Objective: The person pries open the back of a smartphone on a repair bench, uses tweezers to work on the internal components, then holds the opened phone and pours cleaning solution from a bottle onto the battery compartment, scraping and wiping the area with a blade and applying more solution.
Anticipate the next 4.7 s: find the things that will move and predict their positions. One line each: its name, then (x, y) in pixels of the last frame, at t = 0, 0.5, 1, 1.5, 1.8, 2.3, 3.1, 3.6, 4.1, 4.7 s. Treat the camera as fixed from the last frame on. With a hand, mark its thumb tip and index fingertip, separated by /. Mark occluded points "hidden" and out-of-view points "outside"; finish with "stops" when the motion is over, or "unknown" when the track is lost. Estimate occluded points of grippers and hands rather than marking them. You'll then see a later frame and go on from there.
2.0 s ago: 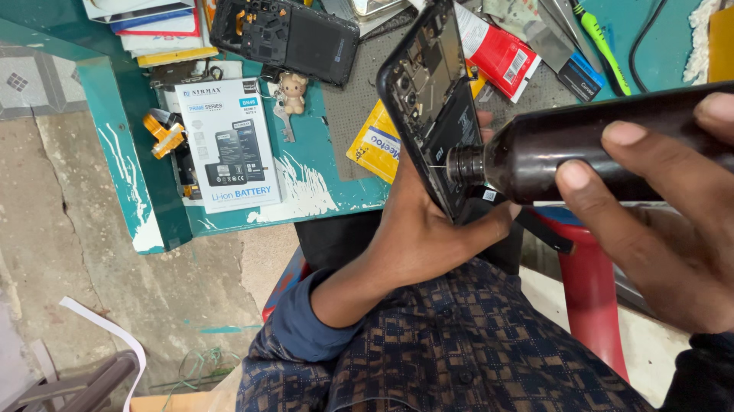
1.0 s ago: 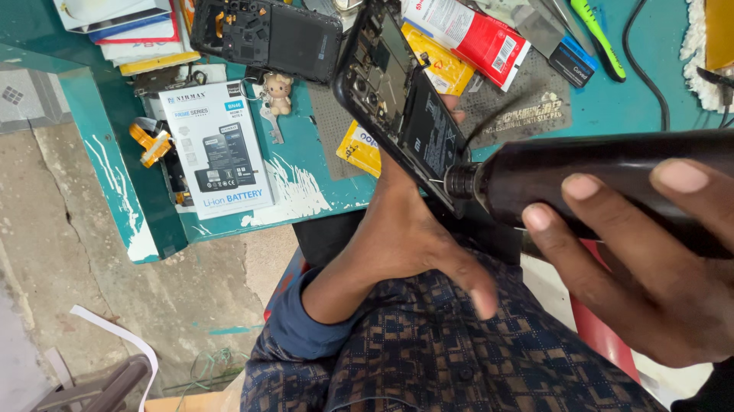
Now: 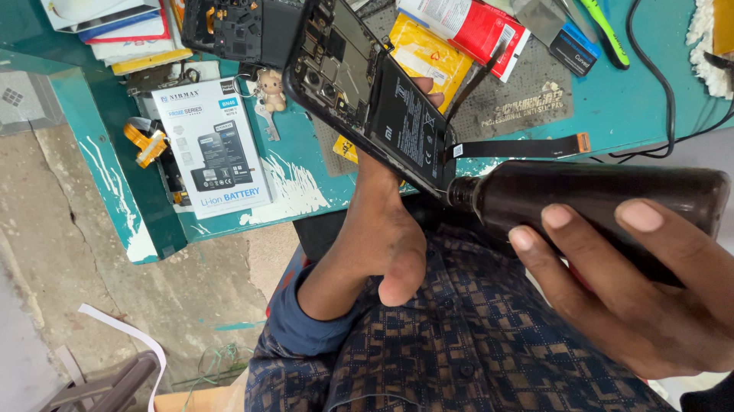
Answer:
opened black smartphone: (373, 97) (377, 96) (388, 122) (450, 158) (457, 155) (463, 150) (472, 151) (474, 151) (480, 150) (484, 147)
dark brown bottle: (596, 213) (593, 215) outside (658, 167) (639, 177) (622, 181) (629, 178) (644, 151) (653, 139) (655, 143)
left hand: (392, 301)/(402, 115) (376, 292)/(411, 103) (347, 125)/(445, 100) (503, 214)/(497, 167) (493, 216)/(481, 139) (485, 215)/(461, 123) (481, 208)/(467, 123) (498, 199)/(474, 115) (506, 198)/(481, 118) (509, 196)/(482, 113)
right hand: (548, 289)/(529, 251) (555, 283)/(543, 253) (670, 197)/(679, 157) (675, 206)/(709, 155) (617, 243)/(644, 176) (626, 244)/(590, 207) (622, 261)/(592, 215) (616, 242)/(598, 192) (648, 226)/(610, 181) (641, 236)/(617, 184)

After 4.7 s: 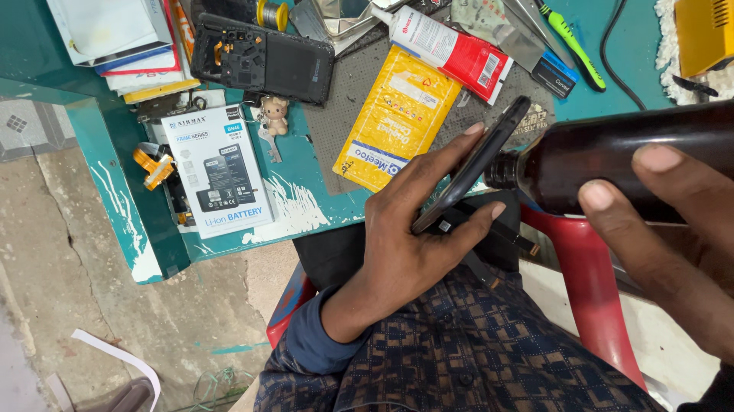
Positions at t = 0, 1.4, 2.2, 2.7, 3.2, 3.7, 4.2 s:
opened black smartphone: (473, 166) (467, 161) (467, 162) (328, 189) (313, 200) (345, 199) (387, 180)
dark brown bottle: (625, 160) (605, 188) (627, 131) hidden hidden hidden hidden
thin pry card with blue-black label: (544, 63) (544, 63) (544, 63) (544, 63) (544, 63) (542, 42) (486, 150)
left hand: (498, 210)/(470, 136) (480, 213)/(461, 136) (493, 207)/(462, 134) (406, 224)/(377, 176) (382, 242)/(335, 173) (408, 245)/(377, 173) (444, 243)/(417, 146)
right hand: (620, 244)/(594, 197) (607, 252)/(570, 218) (630, 206)/(607, 157) unknown

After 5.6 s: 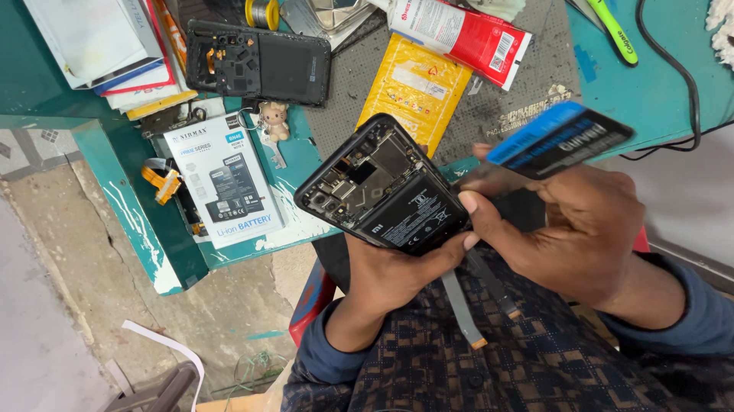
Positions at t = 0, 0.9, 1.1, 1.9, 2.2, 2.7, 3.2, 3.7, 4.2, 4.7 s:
opened black smartphone: (388, 190) (399, 179) (399, 175) (397, 157) (404, 157) (394, 158) (397, 153) (394, 146) (392, 140) (381, 167)
thin pry card with blue-black label: (545, 147) (477, 120) (470, 133) (452, 107) (453, 117) (458, 131) (455, 119) (442, 100) (420, 98) (416, 95)
left hand: (470, 241)/(448, 197) (483, 235)/(459, 186) (478, 229)/(457, 179) (471, 207)/(451, 173) (458, 197)/(448, 175) (469, 207)/(449, 168) (469, 197)/(448, 163) (464, 187)/(444, 153) (463, 206)/(434, 144) (465, 253)/(421, 154)
right hand: (470, 194)/(486, 171) (474, 184)/(480, 179) (477, 184)/(478, 171) (473, 176)/(473, 161) (478, 180)/(468, 153) (476, 182)/(468, 173) (474, 184)/(471, 174) (472, 175)/(468, 140) (589, 57)/(626, 17) outside

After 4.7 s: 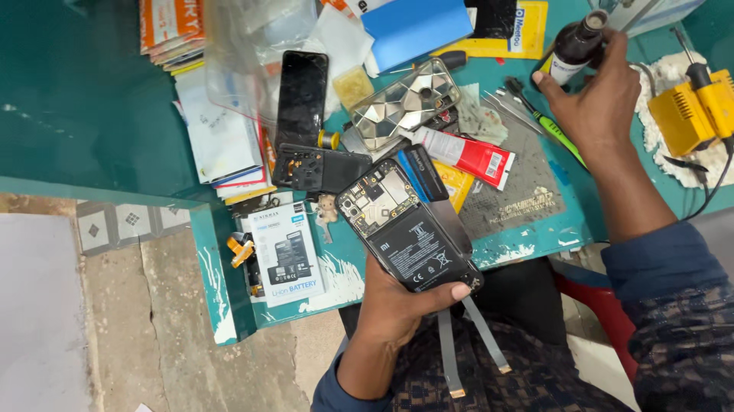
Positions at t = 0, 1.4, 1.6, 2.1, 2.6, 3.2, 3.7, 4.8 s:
opened black smartphone: (407, 231) (421, 229) (422, 227) (422, 226) (423, 225) (422, 225) (425, 227) (433, 226)
dark brown bottle: (571, 50) (583, 145) (584, 144) (583, 150) (582, 152) (585, 158) (588, 154) (586, 148)
thin pry card with blue-black label: (430, 190) (445, 178) (445, 178) (448, 176) (447, 176) (446, 176) (450, 179) (459, 178)
left hand: (465, 291)/(433, 225) (490, 280)/(459, 222) (491, 280)/(457, 219) (492, 279)/(461, 220) (492, 277)/(460, 221) (491, 276)/(456, 223) (495, 281)/(461, 223) (503, 281)/(481, 238)
right hand: (535, 75)/(593, 28) (569, 196)/(552, 218) (569, 201)/(546, 224) (569, 210)/(540, 227) (567, 216)/(537, 227) (576, 230)/(541, 233) (576, 223)/(545, 230) (577, 199)/(549, 224)

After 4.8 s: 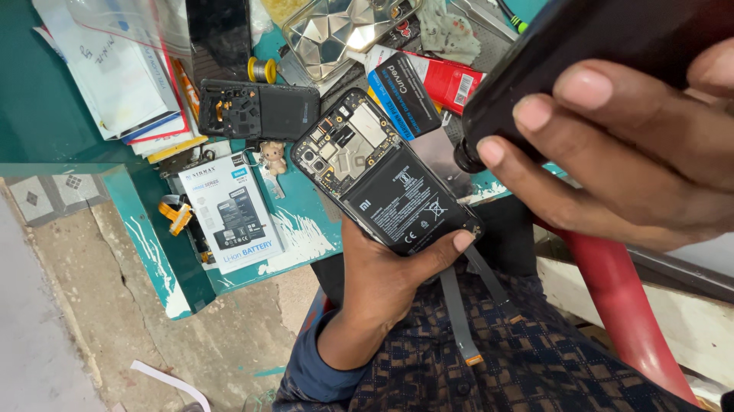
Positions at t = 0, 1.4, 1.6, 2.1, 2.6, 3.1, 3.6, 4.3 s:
opened black smartphone: (384, 177) (359, 192) (357, 195) (366, 199) (374, 196) (371, 191) stops
thin pry card with blue-black label: (413, 112) (382, 136) (384, 139) (409, 166) (430, 158) (412, 157) (408, 167) (417, 160)
left hand: (470, 239)/(443, 188) (438, 248)/(405, 194) (438, 248)/(405, 191) (404, 216)/(395, 194) (425, 223)/(409, 198) (414, 207)/(401, 185) (410, 200)/(400, 187) (418, 210)/(405, 190)

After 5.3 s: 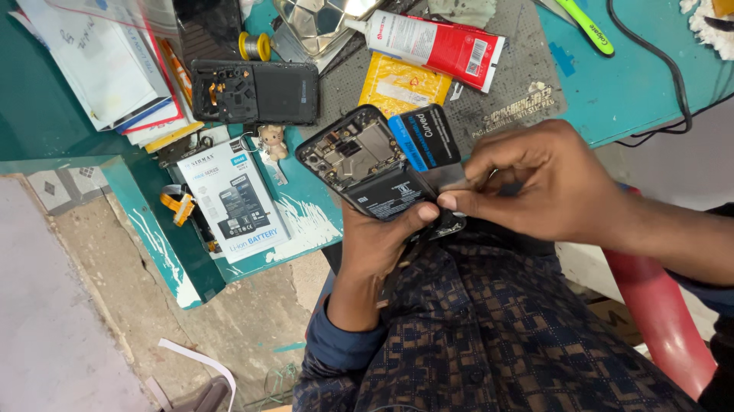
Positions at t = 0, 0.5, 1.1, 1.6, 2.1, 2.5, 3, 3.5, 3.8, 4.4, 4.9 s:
opened black smartphone: (374, 172) (372, 173) (386, 187) (389, 177) (383, 183) (381, 180) (384, 145) (376, 140) (367, 141) (364, 146) (363, 158)
thin pry card with blue-black label: (429, 151) (422, 153) (445, 150) (438, 123) (442, 135) (446, 134) (433, 122) (431, 64) (454, 49) (408, 94) (407, 103)
left hand: (436, 208)/(420, 177) (429, 202)/(423, 174) (447, 219)/(434, 183) (338, 199)/(402, 170) (351, 203)/(386, 166) (361, 206)/(366, 156) (375, 143)/(358, 117) (413, 159)/(362, 118) (424, 170)/(338, 125) (423, 170)/(340, 142) (426, 178)/(342, 144)
right hand: (457, 204)/(463, 199) (449, 202)/(453, 192) (463, 193)/(459, 179) (455, 181)/(454, 166) (453, 186)/(454, 173) (449, 194)/(463, 188) (436, 172)/(425, 161) (439, 135)/(430, 124) (453, 126)/(445, 102) (425, 153)/(427, 131) (432, 160)/(429, 146)

